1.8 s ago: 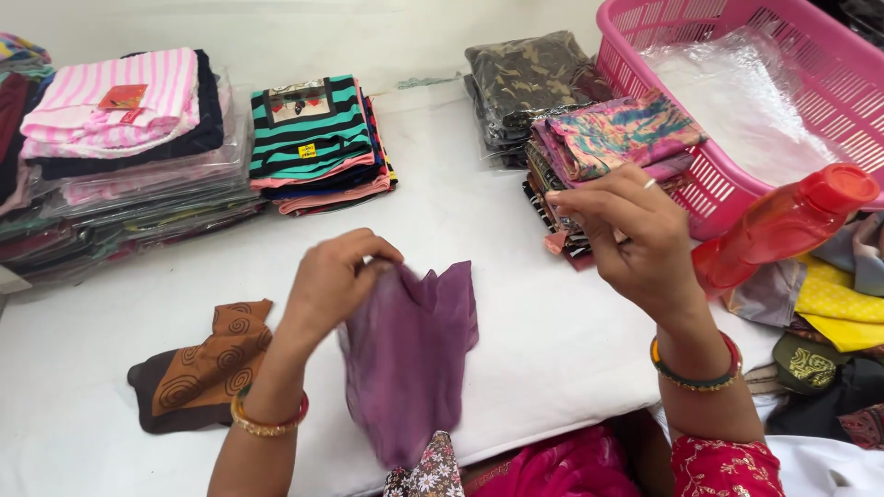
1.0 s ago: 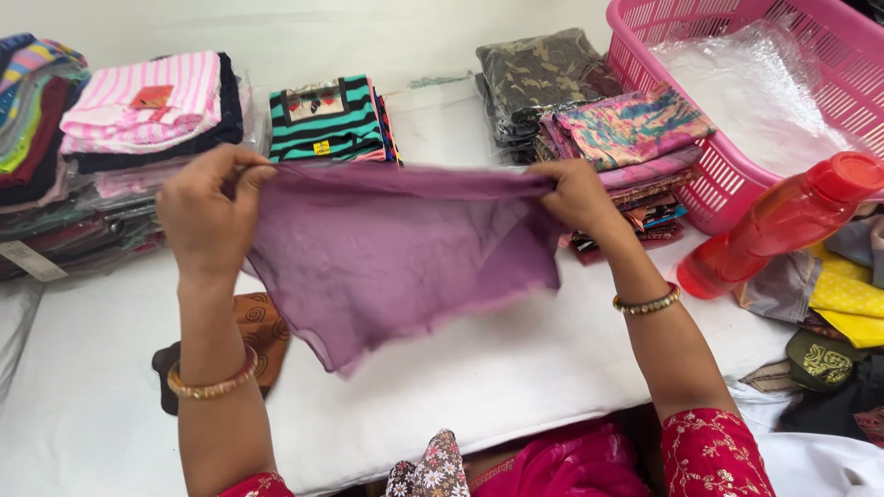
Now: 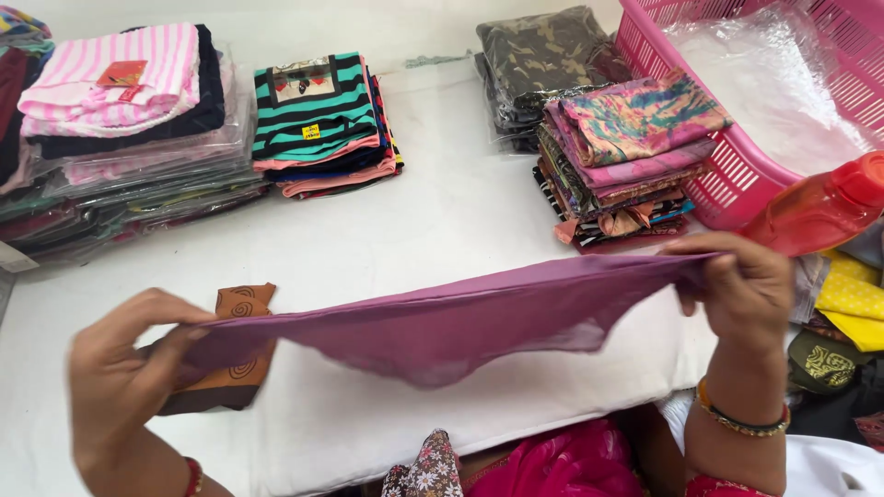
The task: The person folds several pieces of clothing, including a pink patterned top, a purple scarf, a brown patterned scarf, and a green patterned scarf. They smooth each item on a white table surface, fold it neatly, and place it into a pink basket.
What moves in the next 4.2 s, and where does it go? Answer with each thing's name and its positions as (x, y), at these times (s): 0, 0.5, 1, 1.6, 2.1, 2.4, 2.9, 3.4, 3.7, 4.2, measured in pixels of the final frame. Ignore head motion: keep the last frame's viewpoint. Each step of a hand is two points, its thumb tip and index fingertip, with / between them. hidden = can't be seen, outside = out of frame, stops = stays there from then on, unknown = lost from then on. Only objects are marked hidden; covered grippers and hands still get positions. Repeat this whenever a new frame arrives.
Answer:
sheer purple scarf: (449, 318) (414, 285) (395, 250) (378, 189) (391, 194) (415, 275) (427, 348) (427, 342) (423, 335) (440, 325)
left hand: (208, 325)/(210, 311) (245, 238)/(245, 228) (239, 222)/(233, 214) (174, 145)/(172, 135) (166, 228)/(159, 221) (240, 371)/(242, 359) (258, 371)/(252, 367) (291, 317)/(289, 313) (295, 320)/(292, 312) (305, 325)/(306, 311)
right hand: (720, 254)/(680, 246) (574, 181)/(572, 173) (560, 169)/(562, 157) (551, 80)/(548, 78) (589, 138)/(590, 130) (603, 293)/(598, 285) (607, 293)/(601, 283) (544, 242)/(539, 233) (551, 239)/(549, 239) (618, 238)/(623, 233)

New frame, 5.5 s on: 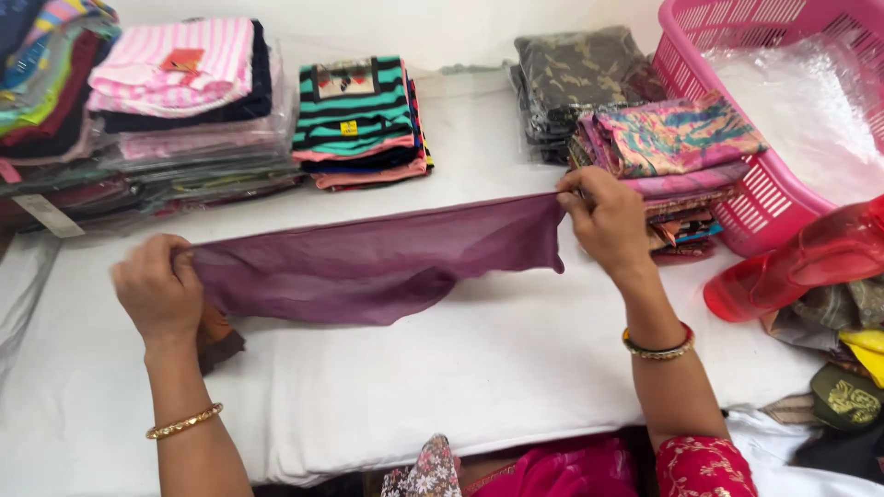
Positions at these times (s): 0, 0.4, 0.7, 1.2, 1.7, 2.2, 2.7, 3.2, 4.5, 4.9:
sheer purple scarf: (373, 262) (332, 222) (342, 218) (342, 254) (338, 241) (338, 228) (362, 236) (411, 275) (384, 285) (416, 275)
left hand: (184, 251)/(185, 251) (110, 204)/(107, 219) (73, 200)/(74, 218) (78, 192)/(70, 208) (43, 199)/(34, 214) (78, 221)/(73, 231) (143, 192)/(136, 203) (262, 288)/(259, 276) (451, 232)/(448, 239) (394, 192)/(388, 186)
right hand: (563, 198)/(565, 189) (553, 172)/(548, 164) (592, 162)/(595, 156) (582, 162)/(584, 159) (582, 169)/(577, 167) (575, 177)/(580, 173) (570, 185)/(571, 183) (546, 330)/(533, 319) (513, 326)/(514, 295) (562, 267)/(553, 253)

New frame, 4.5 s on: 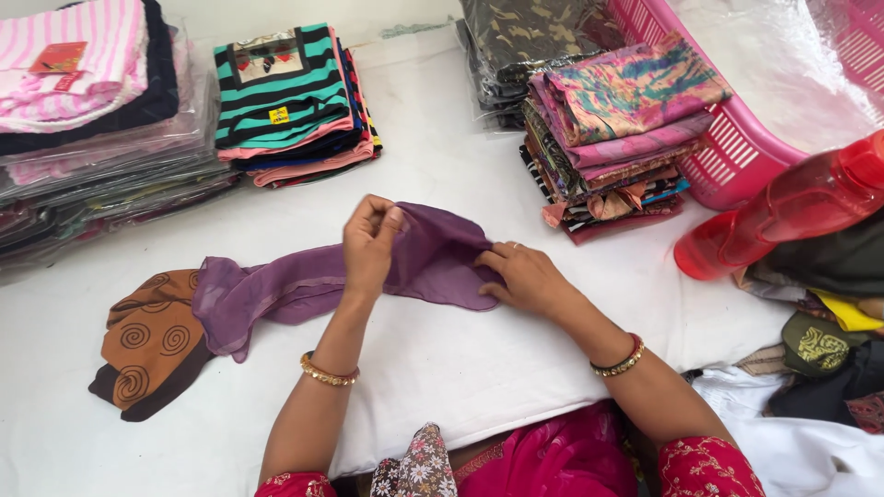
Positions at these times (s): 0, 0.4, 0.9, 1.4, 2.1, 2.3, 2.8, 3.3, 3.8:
sheer purple scarf: (338, 273) (367, 262) (346, 213) (372, 230) (416, 258) (417, 254) (414, 277) (406, 271) (430, 272)
left hand: (402, 209)/(401, 217) (326, 177)/(318, 171) (187, 153)/(177, 153) (231, 303)/(234, 318) (528, 407)/(549, 400) (445, 342)/(464, 330) (311, 252)/(303, 224) (294, 252)/(286, 218) (316, 247)/(306, 248)
right hand: (479, 298)/(478, 266) (522, 234)/(511, 220) (569, 103)/(560, 96) (600, 104)/(602, 98) (474, 315)/(466, 300) (465, 311)/(452, 290) (420, 281)/(411, 265) (367, 198)/(367, 195) (430, 151)/(435, 161)

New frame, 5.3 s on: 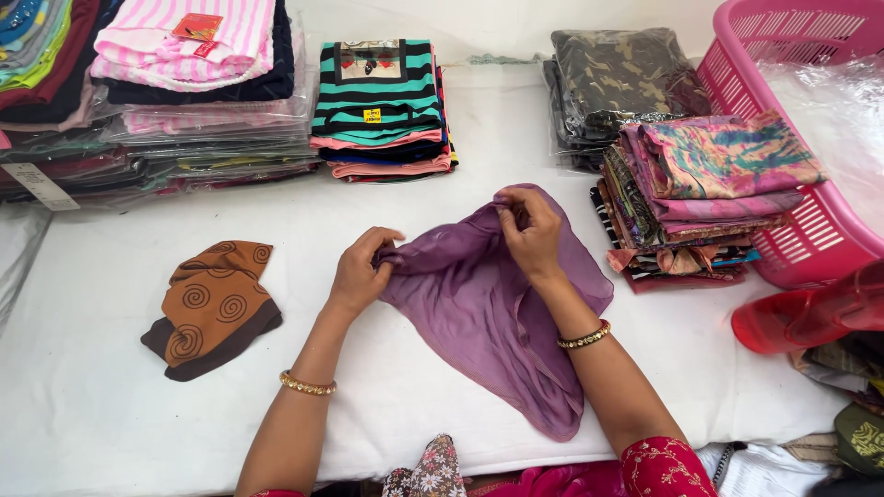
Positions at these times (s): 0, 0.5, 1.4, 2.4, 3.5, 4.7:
sheer purple scarf: (490, 301) (492, 302) (507, 302) (503, 315) (305, 222) (400, 168)
left hand: (392, 260)/(398, 248) (397, 260)/(402, 248) (431, 270)/(427, 256) (431, 280)/(422, 273) (0, 17)/outside (175, 128)/(157, 128)
right hand: (501, 205)/(504, 194) (498, 203)/(506, 202) (434, 270)/(430, 264) (450, 264)/(444, 256) (566, 356)/(563, 320) (612, 105)/(605, 94)

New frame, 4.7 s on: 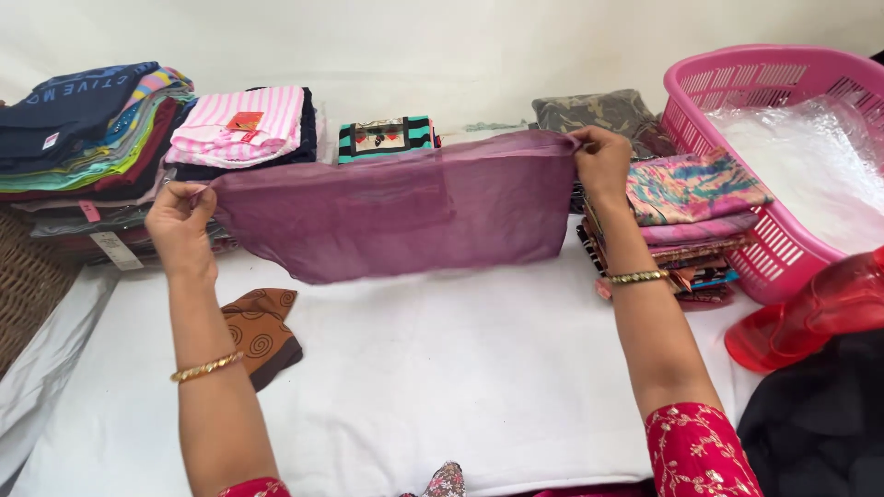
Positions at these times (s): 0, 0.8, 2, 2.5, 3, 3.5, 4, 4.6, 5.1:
sheer purple scarf: (394, 210) (427, 335) (430, 317) (432, 323) (474, 311) (478, 311) (472, 310) (425, 321) (417, 318)
left hand: (214, 191)/(201, 192) (266, 424)/(262, 420) (290, 349)/(266, 343) (313, 346)/(298, 344) (444, 330)/(435, 321) (473, 346)/(450, 315) (432, 291)/(432, 282) (381, 274)/(412, 275) (383, 314)/(370, 267)
right hand: (572, 145)/(565, 136) (611, 355)/(599, 345) (556, 264)/(554, 237) (543, 268)/(541, 249) (548, 269)/(546, 258) (554, 276)/(557, 256) (552, 309)/(560, 244) (413, 313)/(402, 249) (459, 307)/(454, 261)

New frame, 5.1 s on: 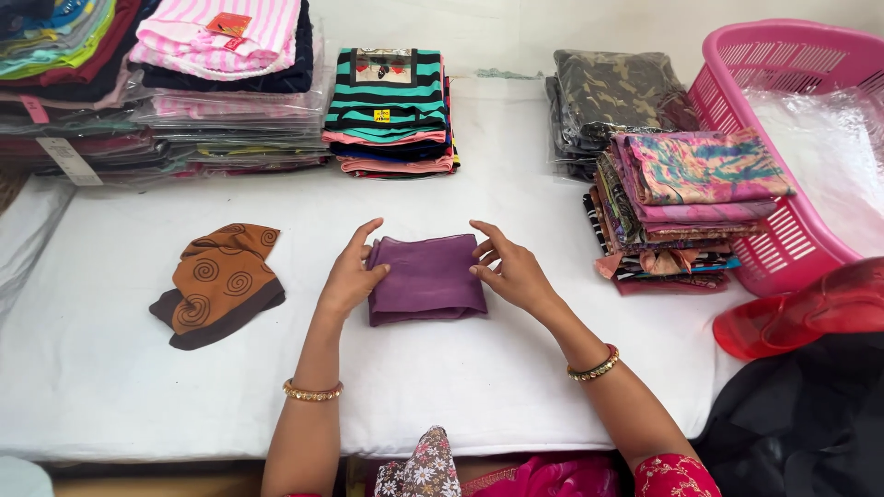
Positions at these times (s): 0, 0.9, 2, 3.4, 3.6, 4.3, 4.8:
sheer purple scarf: (425, 277) (425, 278) (712, 134) (687, 178) (710, 167) stops
brown spiral-patterned scarf: (222, 283) (222, 283) (222, 283) (222, 283) (222, 283) (220, 268) (409, 246)
left hand: (390, 268)/(380, 218) (384, 274)/(368, 265) (664, 167)/(666, 114) (690, 210)/(680, 162) (702, 187)/(695, 135) (272, 309)/(242, 246) (446, 258)/(456, 255)
right hand: (471, 270)/(472, 222) (452, 279)/(474, 224) (764, 151)/(770, 102) (703, 178)/(731, 154) (747, 178)/(772, 158) (535, 249)/(528, 229) (533, 267)/(526, 247)

